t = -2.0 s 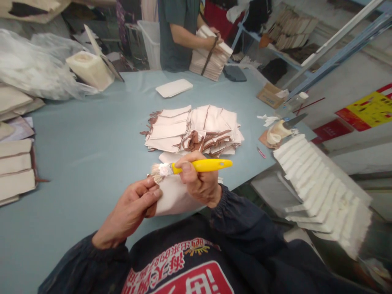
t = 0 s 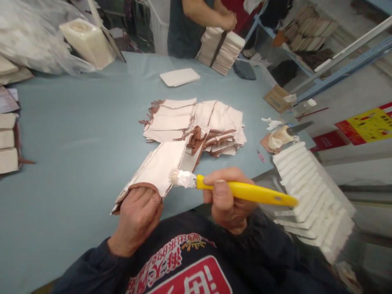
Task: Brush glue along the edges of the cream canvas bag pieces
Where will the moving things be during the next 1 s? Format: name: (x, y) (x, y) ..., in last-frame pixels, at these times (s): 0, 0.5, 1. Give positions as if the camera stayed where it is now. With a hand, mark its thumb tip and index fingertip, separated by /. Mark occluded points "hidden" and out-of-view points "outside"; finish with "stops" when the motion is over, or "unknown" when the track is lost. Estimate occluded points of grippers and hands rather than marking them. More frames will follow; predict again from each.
yellow-handled glue brush: hidden (211, 177) (228, 158)
cream canvas bag piece with brown trim: (153, 173) (166, 167) hidden
left hand: (158, 196)/(164, 204) (168, 195)/(174, 197) unknown

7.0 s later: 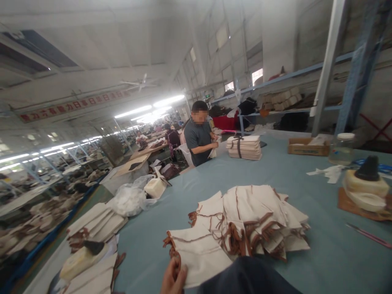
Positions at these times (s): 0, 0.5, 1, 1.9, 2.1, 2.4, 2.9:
yellow-handled glue brush: hidden hidden (251, 277) outside outside outside outside
cream canvas bag piece with brown trim: (197, 253) outside outside outside outside outside outside

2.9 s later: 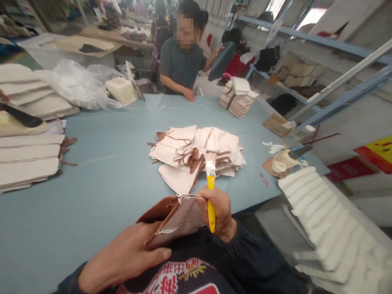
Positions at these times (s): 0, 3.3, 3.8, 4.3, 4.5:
yellow-handled glue brush: (211, 192) hidden (292, 165) (311, 172) (302, 173)
cream canvas bag piece with brown trim: (175, 219) hidden hidden (239, 182) (239, 183)

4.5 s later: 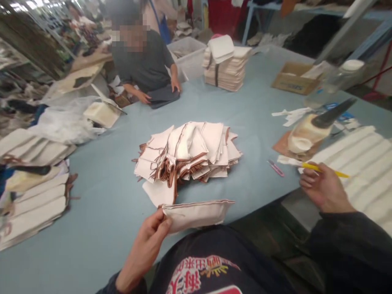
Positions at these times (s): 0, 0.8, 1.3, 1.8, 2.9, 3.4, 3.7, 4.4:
yellow-handled glue brush: (318, 168) outside outside (118, 274) (155, 247) (151, 248) (166, 228) (83, 236)
cream canvas bag piece with brown trim: (195, 215) (119, 255) (108, 259) (121, 246) (144, 236) (140, 233) (140, 231) (99, 250)
left hand: (176, 216)/(181, 217) (104, 286)/outside (92, 285)/outside (107, 271)/(112, 284) (134, 259)/(140, 274) (129, 256)/(134, 269) (129, 250)/(134, 264) (78, 253)/(102, 239)
right hand: (315, 160)/(317, 165) (109, 280)/(112, 289) (102, 277)/(112, 286) (117, 259)/(124, 268) (156, 224)/(166, 235) (151, 228)/(160, 238) (164, 213)/(175, 220) (81, 237)/(86, 229)

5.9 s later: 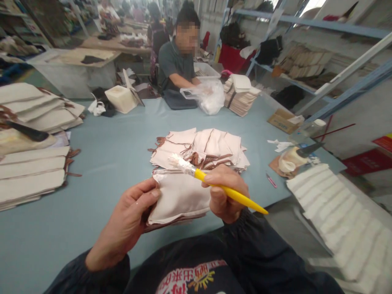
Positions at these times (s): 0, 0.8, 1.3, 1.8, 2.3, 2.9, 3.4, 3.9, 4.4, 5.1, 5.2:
yellow-handled glue brush: (216, 183) (220, 167) (218, 154) (235, 213) (232, 203) (215, 178) (243, 173) (238, 192) (231, 221) (212, 162) (210, 157)
cream canvas bag piece with brown trim: (179, 198) (195, 204) (195, 198) (185, 206) (185, 196) (193, 190) (203, 201) (207, 214) (190, 221) (184, 205) (187, 203)
left hand: (167, 192)/(169, 186) (183, 198)/(181, 188) (188, 220)/(186, 233) (179, 223)/(179, 243) (181, 214)/(181, 230) (190, 206)/(194, 216) (193, 187)/(191, 194) (200, 196)/(196, 195) (188, 206)/(184, 200) (164, 200)/(172, 194) (156, 197)/(161, 191)
right hand: (210, 191)/(199, 184) (214, 168)/(206, 164) (216, 150)/(211, 149) (228, 207)/(221, 212) (228, 198)/(219, 204) (222, 165)/(215, 176) (257, 161)/(241, 170) unknown

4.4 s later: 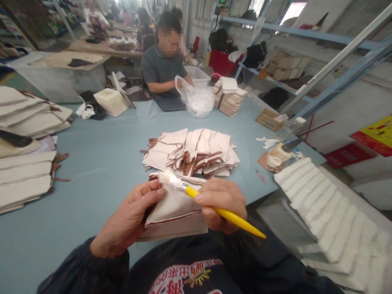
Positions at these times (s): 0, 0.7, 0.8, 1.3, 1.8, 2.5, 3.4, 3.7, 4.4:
yellow-handled glue brush: (208, 203) (196, 156) (194, 152) (209, 141) (222, 146) (226, 147) (216, 175) (204, 180) (208, 173)
cream canvas bag piece with brown trim: (176, 210) (170, 196) (174, 195) (185, 175) (198, 178) (197, 198) (190, 216) (186, 221) (184, 211)
left hand: (174, 195)/(170, 192) (152, 192)/(160, 189) (145, 191)/(150, 187) (165, 189)/(163, 183) (178, 193)/(179, 193) (186, 201)/(174, 209) (165, 203)/(154, 212) (168, 202)/(166, 204) (165, 199)/(166, 197)
right hand: (202, 208)/(193, 198) (187, 155)/(181, 153) (188, 150)/(182, 150) (206, 137)/(200, 139) (222, 143)/(215, 144) (226, 145)/(218, 145) (219, 174)/(208, 174) (205, 181)/(195, 180) (201, 174)/(194, 172)

